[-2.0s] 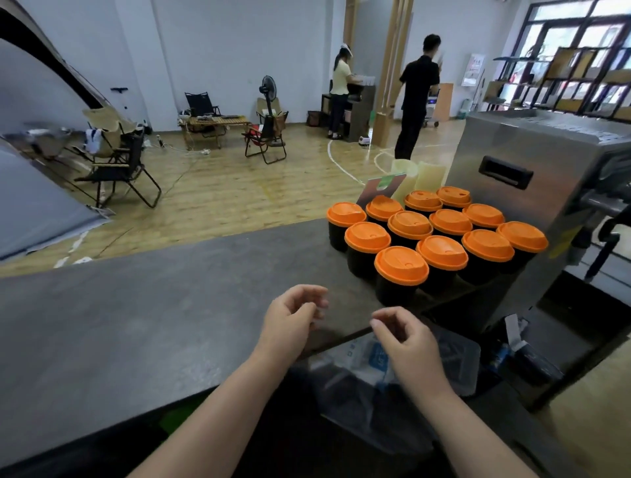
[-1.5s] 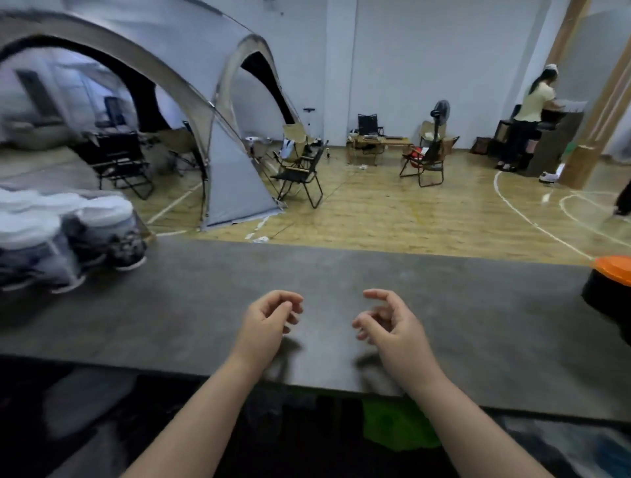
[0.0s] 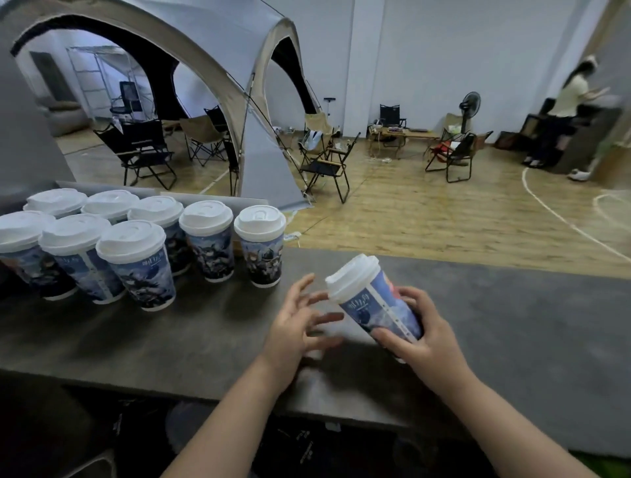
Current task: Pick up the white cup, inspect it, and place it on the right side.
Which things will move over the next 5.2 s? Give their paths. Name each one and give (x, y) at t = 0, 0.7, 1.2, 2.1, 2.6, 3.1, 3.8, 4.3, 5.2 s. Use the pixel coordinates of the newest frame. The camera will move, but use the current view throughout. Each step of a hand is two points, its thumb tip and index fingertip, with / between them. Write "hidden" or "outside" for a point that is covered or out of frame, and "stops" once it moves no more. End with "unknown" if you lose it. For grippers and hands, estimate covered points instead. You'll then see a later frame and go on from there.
blue printed cup with white lid: (375, 304) (377, 313) (385, 316) (403, 300) (396, 302) (393, 301) (561, 314) outside outside
left hand: (320, 304)/(318, 277) (358, 302)/(346, 277) (364, 309)/(346, 274) (363, 306)/(364, 287) (363, 304)/(375, 306) (376, 321)/(368, 278) (515, 319)/(518, 300) outside outside
right hand: (375, 337)/(391, 292) (406, 331)/(410, 302) (405, 337)/(415, 305) (409, 333)/(419, 301) (418, 321)/(414, 292) (399, 334)/(410, 291) (544, 347)/(561, 304) outside outside

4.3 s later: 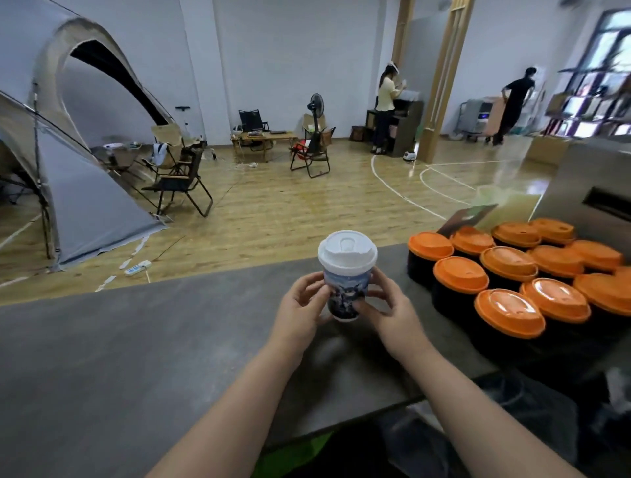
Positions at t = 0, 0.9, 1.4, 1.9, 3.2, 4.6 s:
blue printed cup with white lid: (347, 275) (385, 252) stops
left hand: (329, 289)/(330, 277) (365, 283)/(362, 256) (345, 297)/(354, 283) (47, 387)/(76, 366) outside outside
right hand: (355, 304)/(368, 269) (389, 281)/(397, 256) (394, 287)/(395, 280) (153, 337)/(145, 328) outside outside

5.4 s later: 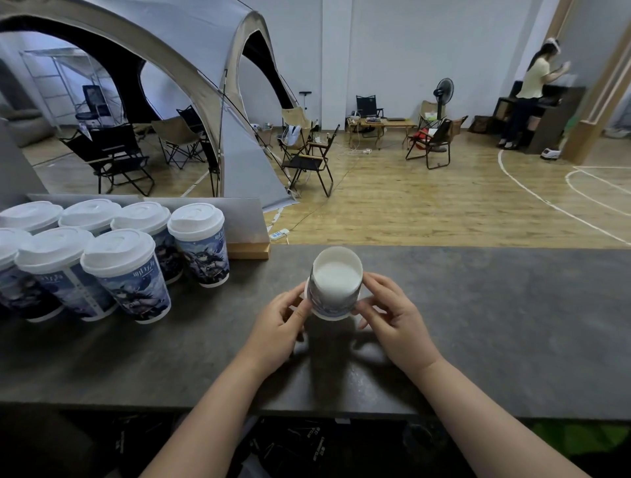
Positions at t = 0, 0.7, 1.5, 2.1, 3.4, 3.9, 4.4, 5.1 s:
blue printed cup with white lid: (334, 284) (328, 298) (336, 294) (559, 288) outside outside outside hidden
left hand: (309, 300)/(310, 278) (296, 305)/(302, 269) (328, 320)/(315, 283) (587, 308)/(571, 278) outside outside (442, 311)/(457, 309) (131, 335)/(110, 302)
right hand: (356, 304)/(356, 271) (361, 297)/(357, 278) (363, 315)/(366, 282) outside outside outside (546, 300)/(565, 320) (214, 326)/(203, 290)

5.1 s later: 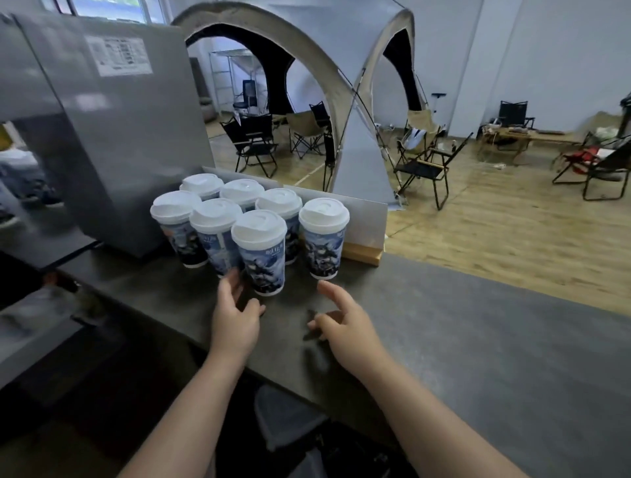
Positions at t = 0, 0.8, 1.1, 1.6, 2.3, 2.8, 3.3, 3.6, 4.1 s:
blue printed cup with white lid: (261, 252) (344, 296) (420, 320) (412, 321) (428, 313) (425, 310) (411, 330) (414, 315) (414, 314)
left hand: (250, 303)/(241, 269) (288, 286)/(315, 294) (397, 309)/(392, 283) (389, 316)/(381, 286) (388, 311)/(395, 290) (392, 309)/(409, 298) (401, 330)/(399, 291) (396, 341)/(390, 290) (402, 337)/(397, 296)
right hand: (319, 319)/(316, 282) (343, 334)/(363, 296) (426, 357)/(450, 319) (438, 344)/(451, 316) (442, 346)/(459, 310) (445, 340)/(455, 305) (449, 343)/(446, 305) (428, 350)/(447, 301) (432, 344)/(446, 306)

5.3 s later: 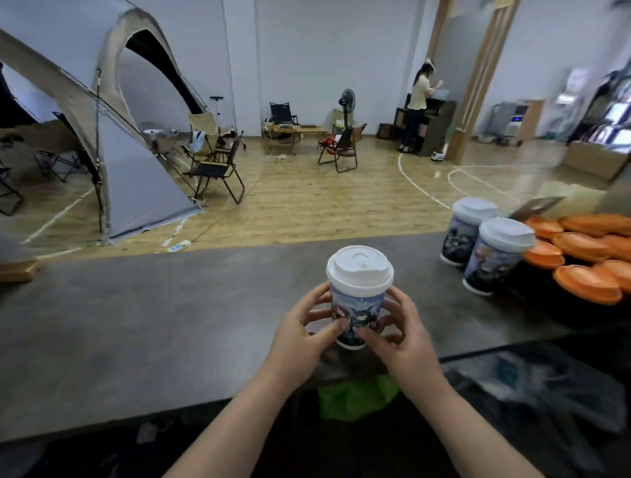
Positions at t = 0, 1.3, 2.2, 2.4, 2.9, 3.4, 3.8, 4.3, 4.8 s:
blue printed cup with white lid: (358, 297) (597, 290) hidden hidden hidden hidden hidden hidden hidden
left hand: (346, 322)/(335, 281) (500, 318)/(500, 289) (86, 355)/(101, 339) outside outside outside outside outside outside
right hand: (357, 331)/(380, 287) (542, 326)/(557, 319) (212, 337)/(207, 344) (84, 330)/(74, 332) outside outside outside outside outside

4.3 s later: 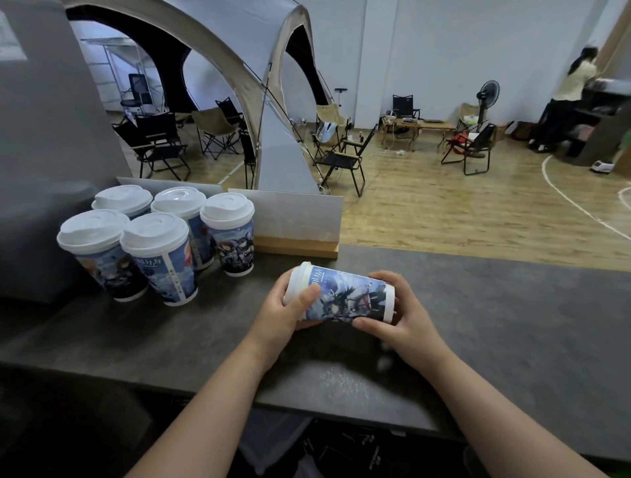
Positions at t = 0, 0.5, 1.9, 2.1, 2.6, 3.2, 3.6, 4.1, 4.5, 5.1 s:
blue printed cup with white lid: (340, 295) (343, 293) (350, 281) (356, 279) (349, 275) (356, 285) (431, 284) outside outside outside
left hand: (321, 286)/(316, 267) (323, 296)/(307, 265) (329, 291)/(332, 267) (328, 292)/(333, 266) (339, 320)/(325, 264) (334, 311)/(330, 275) (407, 305)/(402, 274) outside outside outside
right hand: (355, 324)/(369, 280) (358, 319)/(374, 278) (367, 305)/(373, 266) (369, 298)/(375, 263) (359, 313)/(373, 273) (360, 313)/(373, 276) (446, 310)/(453, 276) outside outside outside

